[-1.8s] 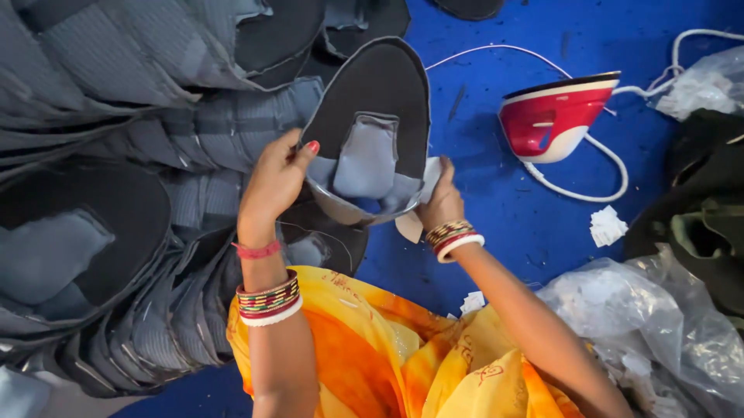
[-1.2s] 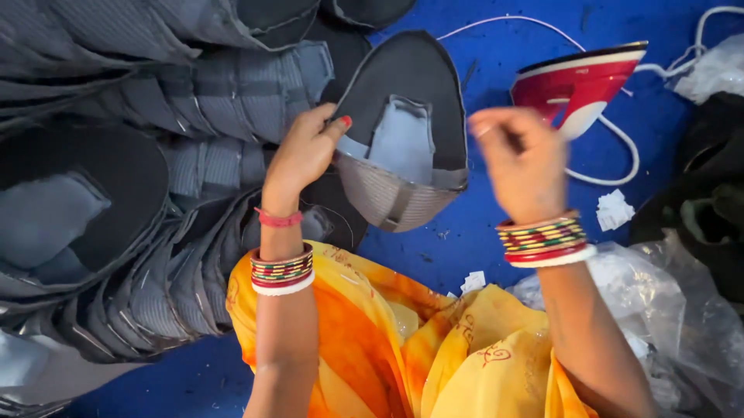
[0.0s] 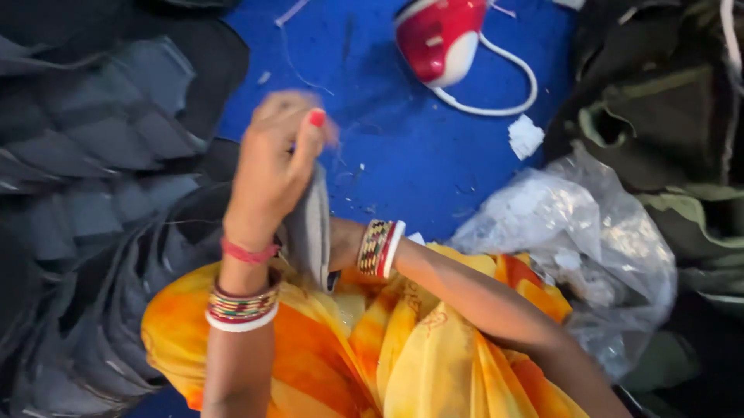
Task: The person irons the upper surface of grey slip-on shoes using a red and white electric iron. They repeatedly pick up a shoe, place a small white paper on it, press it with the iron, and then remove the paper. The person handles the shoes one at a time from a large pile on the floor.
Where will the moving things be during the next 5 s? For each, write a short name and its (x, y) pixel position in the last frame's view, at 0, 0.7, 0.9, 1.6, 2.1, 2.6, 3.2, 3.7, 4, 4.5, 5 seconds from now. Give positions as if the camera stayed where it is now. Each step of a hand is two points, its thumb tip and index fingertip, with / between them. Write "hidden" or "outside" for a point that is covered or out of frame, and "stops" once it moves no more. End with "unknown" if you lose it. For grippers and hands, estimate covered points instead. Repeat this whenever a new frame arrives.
red and white electric iron: (442, 35) (442, 35) (442, 35) (442, 35) (442, 35) (442, 35) (377, 105) (359, 118) (350, 138) (347, 147) (337, 115)
grey slip-on shoe upper: (308, 226) (334, 183) (330, 187) (325, 190) (314, 197) (313, 199) (315, 204) (317, 201) (316, 204) stops
small white paper label: hidden hidden hidden (504, 236) (335, 136) (337, 143) (337, 143) (337, 143) hidden hidden hidden
left hand: (323, 124)/(314, 145) (362, 177)/(350, 148) (360, 181)/(349, 151) (353, 182)/(344, 158) (348, 193)/(334, 152) (349, 188)/(328, 146) (352, 192)/(332, 154) (355, 200)/(334, 179) (351, 196)/(330, 178) (353, 197)/(331, 182) (358, 204)/(328, 175)
right hand: (290, 253)/(278, 234) (490, 195)/(479, 169) (546, 275)/(548, 271) (512, 247)/(510, 243) (346, 138)/(355, 138) (365, 133)/(381, 123) (354, 100)/(393, 87) (322, 118)/(363, 104) (320, 142)/(357, 124) (322, 144)/(357, 130) (309, 106)/(348, 94)

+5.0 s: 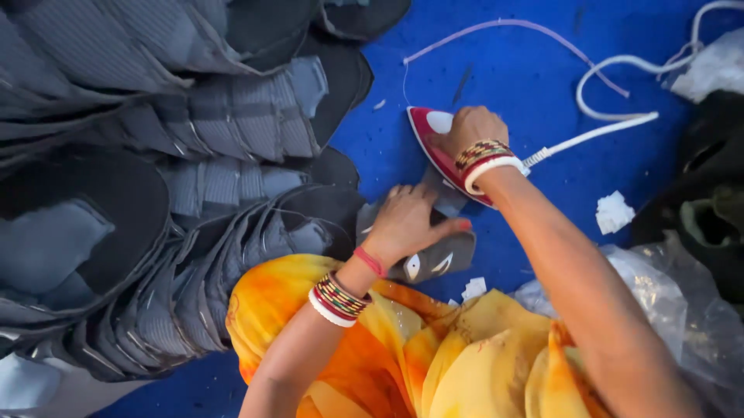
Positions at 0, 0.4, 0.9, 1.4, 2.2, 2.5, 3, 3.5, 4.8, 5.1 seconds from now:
red and white electric iron: (456, 151) (521, 80) (525, 98) (540, 100) stops
grey slip-on shoe upper: (418, 230) (365, 114) hidden hidden hidden hidden hidden hidden hidden hidden
grey slip-on shoe upper: (316, 95) (316, 95) (316, 95) (300, 90) (423, 169) (382, 262) (418, 213) stops
left hand: (458, 233)/(433, 201) (252, 148)/(266, 119) (308, 144)/(304, 127) (276, 126)/(280, 123) (407, 167)/(415, 155) (452, 197)/(447, 150) (448, 222)/(456, 193) (447, 221)/(457, 194) (451, 227)/(451, 172) (451, 224)/(449, 170)
right hand: (430, 138)/(465, 134) (508, 100)/(517, 85) (510, 130)/(535, 126) (302, 119)/(298, 99) (418, 223)/(451, 165) (400, 262)/(388, 250) (611, 274)/(607, 265) (596, 312)/(603, 308) (464, 167)/(461, 161) (483, 169)/(490, 161)

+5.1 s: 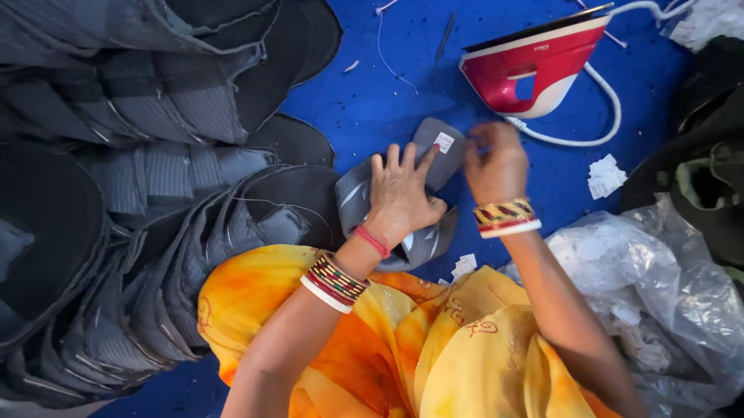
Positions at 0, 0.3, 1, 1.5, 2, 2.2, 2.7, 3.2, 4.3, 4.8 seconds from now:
red and white electric iron: (535, 67) (525, 60) (482, 133) (454, 156) (459, 154) (454, 149) (486, 13) (527, 43) (531, 63) (531, 63)
grey slip-on shoe upper: (399, 197) (399, 202) (403, 201) (398, 213) (401, 205) (401, 206) (392, 208) hidden hidden hidden
grey slip-on shoe upper: hidden hidden hidden hidden hidden hidden hidden hidden (386, 170) (432, 174)
left hand: (434, 203)/(432, 145) (433, 205)/(432, 148) (428, 212)/(411, 135) (426, 223)/(380, 134) (428, 217)/(378, 126) (430, 218)/(382, 126) (383, 163)/(359, 105) outside (352, 117)/(367, 91) (448, 182)/(443, 92)
right hand: (468, 144)/(476, 135) (520, 100)/(539, 81) (444, 123)/(484, 117) (422, 140)/(458, 132) (427, 145)/(462, 133) (424, 141)/(462, 131) (478, 39)/(499, 28) (500, 94)/(544, 86) (426, 240)/(419, 190) (398, 228)/(411, 193)

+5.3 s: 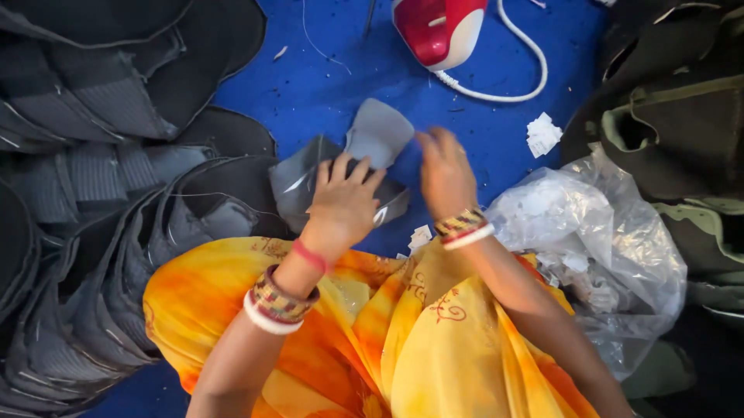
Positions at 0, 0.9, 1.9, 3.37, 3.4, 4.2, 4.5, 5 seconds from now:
red and white electric iron: (439, 28) (439, 28) (439, 28) (439, 28) (439, 28) (420, 116) (403, 86) (377, 112)
small white paper label: hidden (419, 231) (429, 210) (372, 125) (372, 125) (372, 125) (372, 125) hidden
left hand: (376, 204)/(377, 165) (366, 212)/(369, 160) (362, 212)/(366, 160) (384, 183)/(370, 133) (384, 183)/(369, 133) (385, 185)/(370, 133) (387, 184)/(367, 162) (387, 186)/(366, 172)
right hand: (428, 161)/(420, 140) (432, 226)/(427, 222) (446, 207)/(438, 203) (429, 88)/(468, 67) (432, 77)/(474, 54) (379, 119)/(420, 110) (374, 79)/(411, 70) (346, 107)/(382, 97)

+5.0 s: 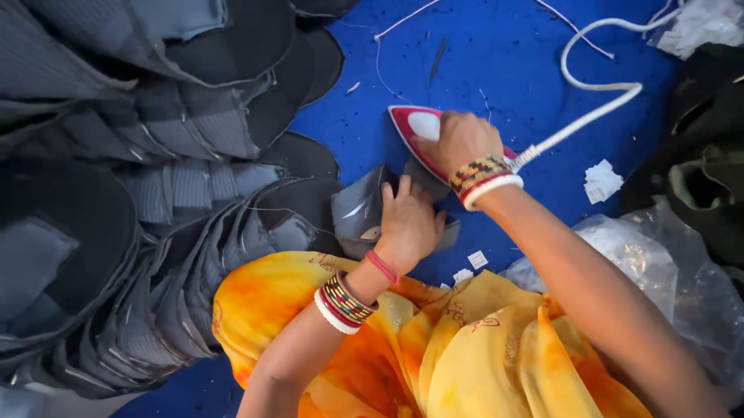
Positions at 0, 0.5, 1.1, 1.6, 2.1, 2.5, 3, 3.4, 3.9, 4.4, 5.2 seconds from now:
red and white electric iron: (444, 145) (453, 154) (511, 52) (517, 94) (521, 99) stops
grey slip-on shoe upper: (393, 211) (392, 207) outside hidden hidden hidden hidden hidden hidden hidden hidden
grey slip-on shoe upper: hidden hidden (217, 102) (247, 100) (364, 156) (367, 274) (421, 205) (414, 205) stops
left hand: (443, 214)/(423, 199) (454, 215)/(424, 194) outside (216, 55)/(215, 80) (305, 110)/(298, 110) (396, 175)/(385, 165) (435, 223)/(462, 193) (427, 222)/(446, 190) (431, 218)/(448, 188) stops
right hand: (414, 138)/(447, 131) (422, 146)/(458, 136) (504, 77)/(515, 58) (511, 116)/(529, 94) (464, 208)/(465, 204) (370, 255)/(359, 234) (516, 182)/(519, 167) (640, 342)/(650, 339) (582, 302)/(587, 293) (592, 308)/(605, 303) (610, 310)/(611, 318)

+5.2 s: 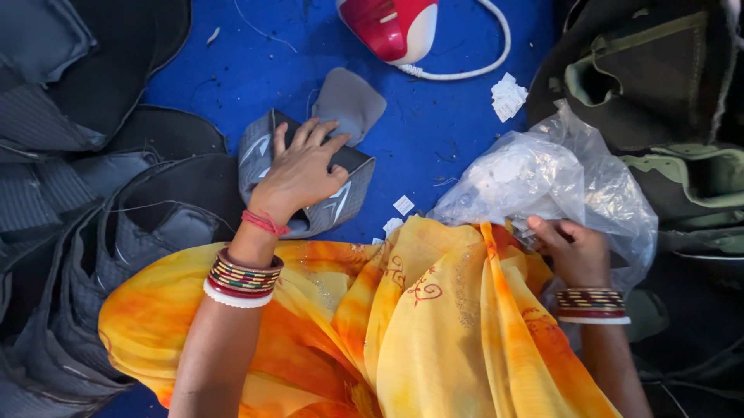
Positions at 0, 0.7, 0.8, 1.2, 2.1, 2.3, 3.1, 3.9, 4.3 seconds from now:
red and white electric iron: (389, 26) (389, 26) (389, 26) (389, 26) (382, 86) (372, 81) (342, 84) outside (387, 9)
grey slip-on shoe upper: (309, 163) (305, 166) (304, 168) (304, 169) (301, 172) (305, 175) (309, 185) (306, 178) hidden
small white paper label: (523, 228) (344, 126) (340, 109) (339, 100) (339, 104) (339, 104) (339, 104) (339, 104) hidden
left hand: (336, 172)/(344, 137) (341, 181)/(335, 144) (343, 182)/(335, 141) (346, 169)/(334, 109) (346, 165)/(332, 102) (331, 173)/(313, 110) (333, 186)/(265, 96) (314, 159)/(252, 95) outside
right hand: (530, 225)/(534, 232) (357, 125)/(354, 121) (351, 112)/(351, 105) (350, 99)/(352, 92) (339, 90)/(384, 74) (333, 80)/(376, 66) (307, 72)/(347, 60) outside (382, 36)/(392, 4)

